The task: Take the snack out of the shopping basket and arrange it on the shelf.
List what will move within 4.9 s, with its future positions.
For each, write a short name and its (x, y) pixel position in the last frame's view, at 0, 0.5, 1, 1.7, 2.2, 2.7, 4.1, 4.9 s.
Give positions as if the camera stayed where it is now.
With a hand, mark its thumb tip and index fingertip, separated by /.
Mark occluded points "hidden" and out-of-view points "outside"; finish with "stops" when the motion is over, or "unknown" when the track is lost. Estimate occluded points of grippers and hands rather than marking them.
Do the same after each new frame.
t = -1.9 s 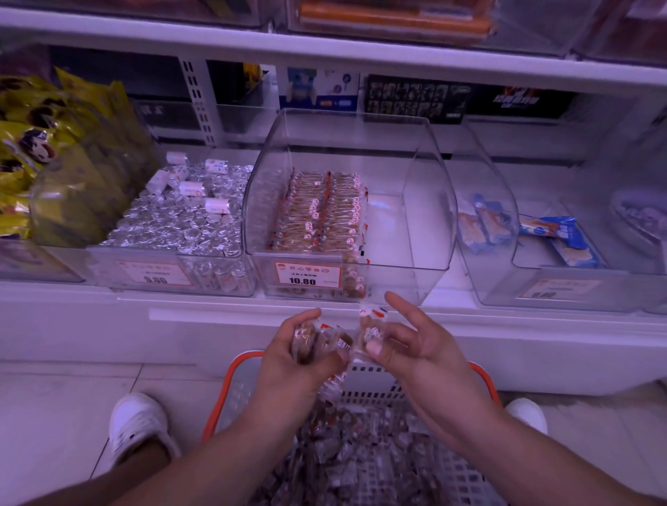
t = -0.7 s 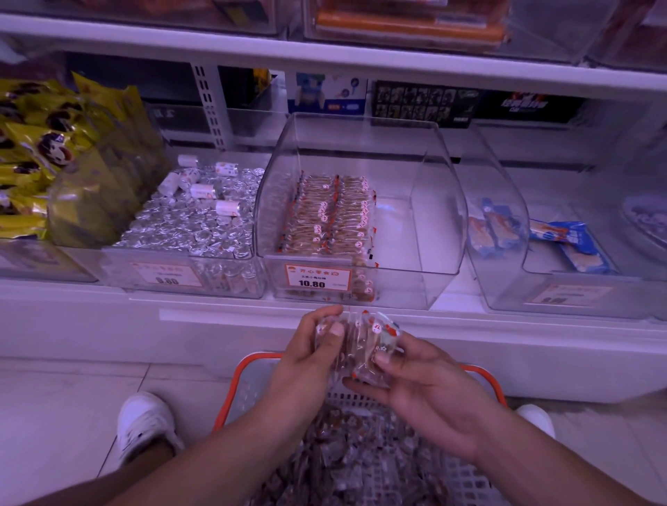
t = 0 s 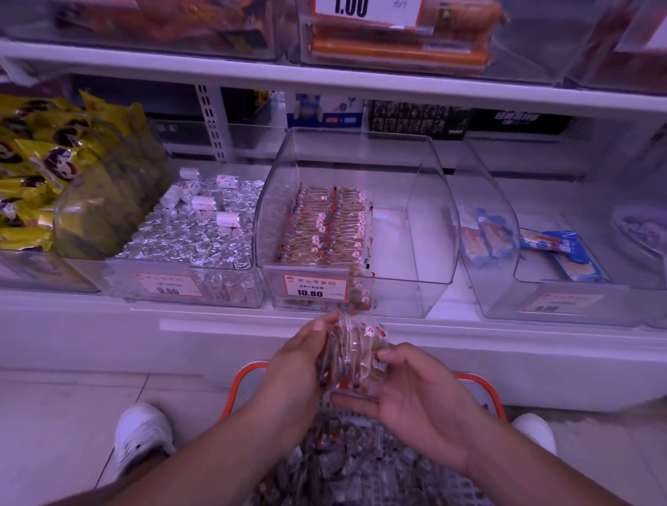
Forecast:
bunch of clear-wrapped brown snacks: (353, 357) (359, 336) (377, 259) (408, 192) (395, 214) (400, 209) hidden hidden
left hand: (320, 322)/(343, 323) (356, 301)/(359, 302) (394, 300)/(366, 242) (404, 212)/(410, 186) (391, 240)/(403, 188) (401, 227)/(410, 190) (356, 474)/(355, 437) (370, 454)/(369, 437)
right hand: (370, 354)/(337, 336) (368, 343)/(345, 316) (369, 302)/(370, 255) (461, 234)/(458, 199) (435, 254)/(446, 208) (441, 258)/(441, 217) (393, 444)/(436, 425) (378, 443)/(401, 429)

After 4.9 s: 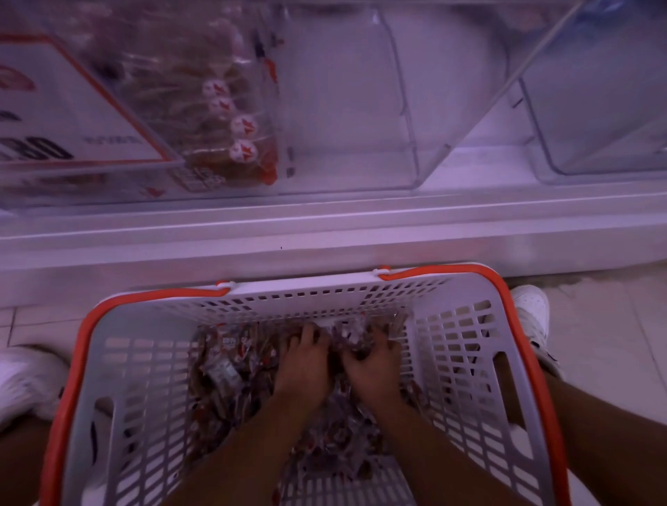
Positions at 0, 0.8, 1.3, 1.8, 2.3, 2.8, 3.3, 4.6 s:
bunch of clear-wrapped brown snacks: hidden (318, 374) (321, 377) (295, 489) (224, 454) outside (79, 479) (112, 397)
left hand: (331, 359)/(330, 339) (303, 383)/(294, 357) (288, 368)/(294, 359) (225, 428)/(325, 413) (178, 422)/(232, 343) unknown
right hand: (341, 347)/(369, 324) (321, 381)/(333, 361) (330, 363)/(348, 346) outside/(290, 431) outside/(211, 383) outside (92, 505)/outside (128, 443)/(98, 365)

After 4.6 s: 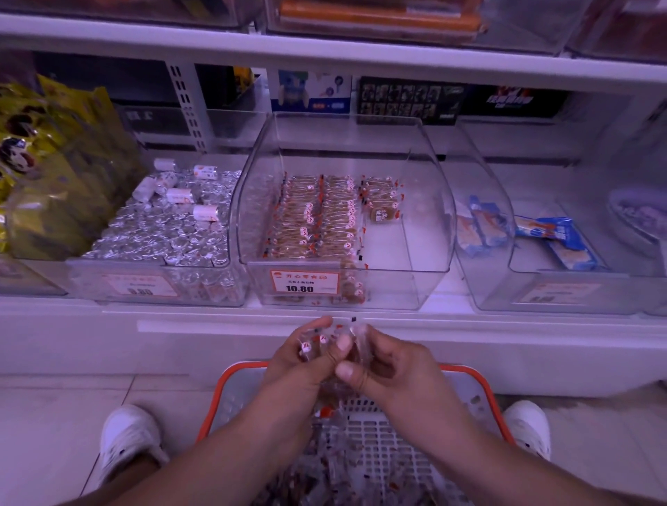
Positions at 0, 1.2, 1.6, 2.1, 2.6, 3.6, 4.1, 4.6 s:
bunch of clear-wrapped brown snacks: (336, 355) (334, 347) (342, 349) (346, 347) (345, 314) (418, 200) (409, 197) (398, 202)
left hand: (355, 344)/(344, 319) (372, 350)/(340, 295) (388, 369)/(328, 292) (387, 383)/(355, 305) (372, 345)/(341, 244) (442, 228)/(442, 210) (433, 207)/(450, 215) (396, 221)/(407, 180)
right hand: (338, 368)/(335, 345) (355, 344)/(315, 359) (376, 325)/(333, 339) (372, 327)/(334, 335) (377, 300)/(331, 305) (410, 224)/(426, 188) (426, 214)/(424, 176) (498, 208)/(488, 176)

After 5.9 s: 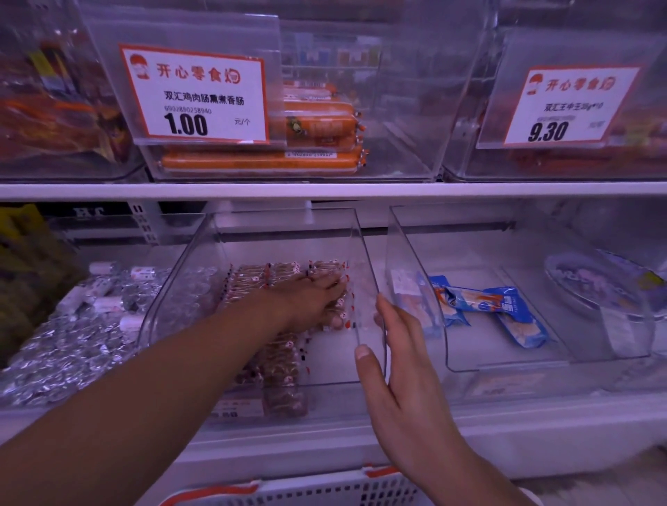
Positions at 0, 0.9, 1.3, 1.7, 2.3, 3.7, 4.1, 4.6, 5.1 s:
left hand: (340, 319)/(347, 278) outside outside outside outside (202, 480)/(219, 475) outside/(284, 499) (264, 470)/(274, 494) outside/(295, 503)
right hand: (361, 347)/(375, 291) outside outside outside outside outside outside outside outside

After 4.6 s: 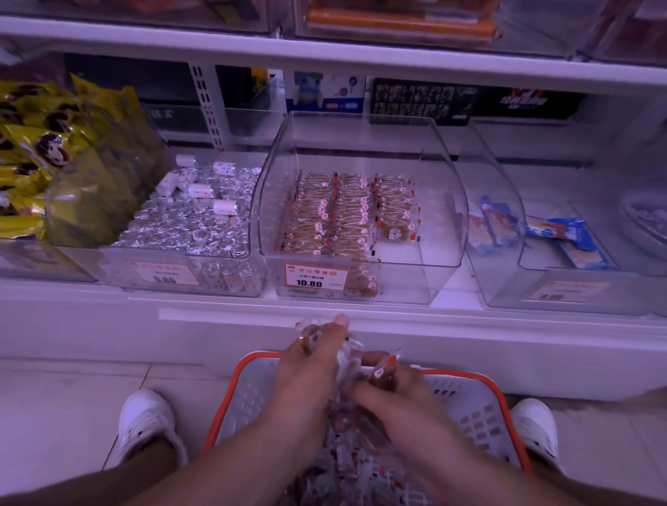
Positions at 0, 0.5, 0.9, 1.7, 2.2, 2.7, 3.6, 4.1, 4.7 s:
bunch of clear-wrapped brown snacks: (352, 367) (351, 370) (327, 353) (346, 356) (339, 338) (357, 320) (416, 198) (408, 243) (406, 242)
left hand: (352, 320)/(353, 344) (387, 362)/(372, 350) (342, 332)/(344, 329) (365, 326)/(358, 324) (359, 320)/(356, 341) (379, 300)/(377, 300) (411, 230)/(450, 134) (408, 260)/(423, 214) (417, 259)/(426, 209)
right hand: (333, 386)/(328, 371) (353, 416)/(334, 408) (404, 322)/(416, 295) (354, 358)/(327, 355) (351, 350)/(319, 338) (360, 332)/(338, 308) (408, 232)/(419, 153) (505, 230)/(515, 190) (502, 262)/(497, 222)

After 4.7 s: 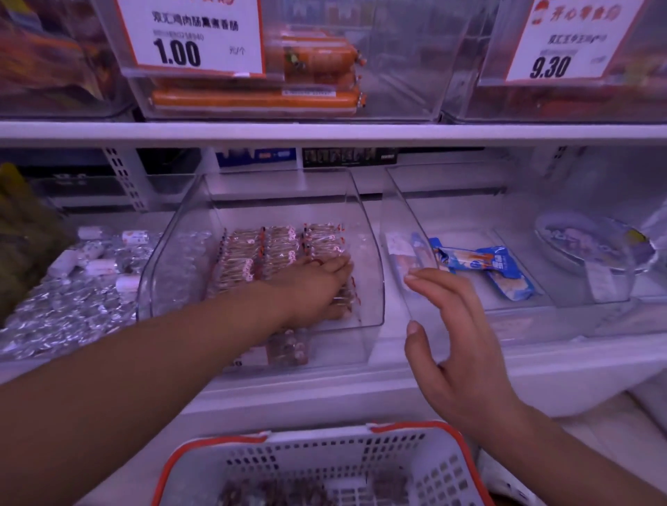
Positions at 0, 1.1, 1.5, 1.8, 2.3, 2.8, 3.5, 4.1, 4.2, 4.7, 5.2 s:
bunch of clear-wrapped brown snacks: hidden hidden outside outside outside outside (279, 475) (251, 460) (231, 444) (261, 458) (242, 465)
left hand: (351, 311)/(355, 256) outside outside outside outside outside (277, 451)/(290, 429) (269, 447)/(284, 426) (262, 447)/(268, 408) (259, 412)/(291, 415) (265, 438)/(276, 422)
right hand: (417, 320)/(407, 278) outside outside outside outside outside/(327, 499) (282, 447)/(281, 458) (304, 465)/(268, 455) (300, 436)/(283, 416) (277, 438)/(294, 425) outside/(246, 470)

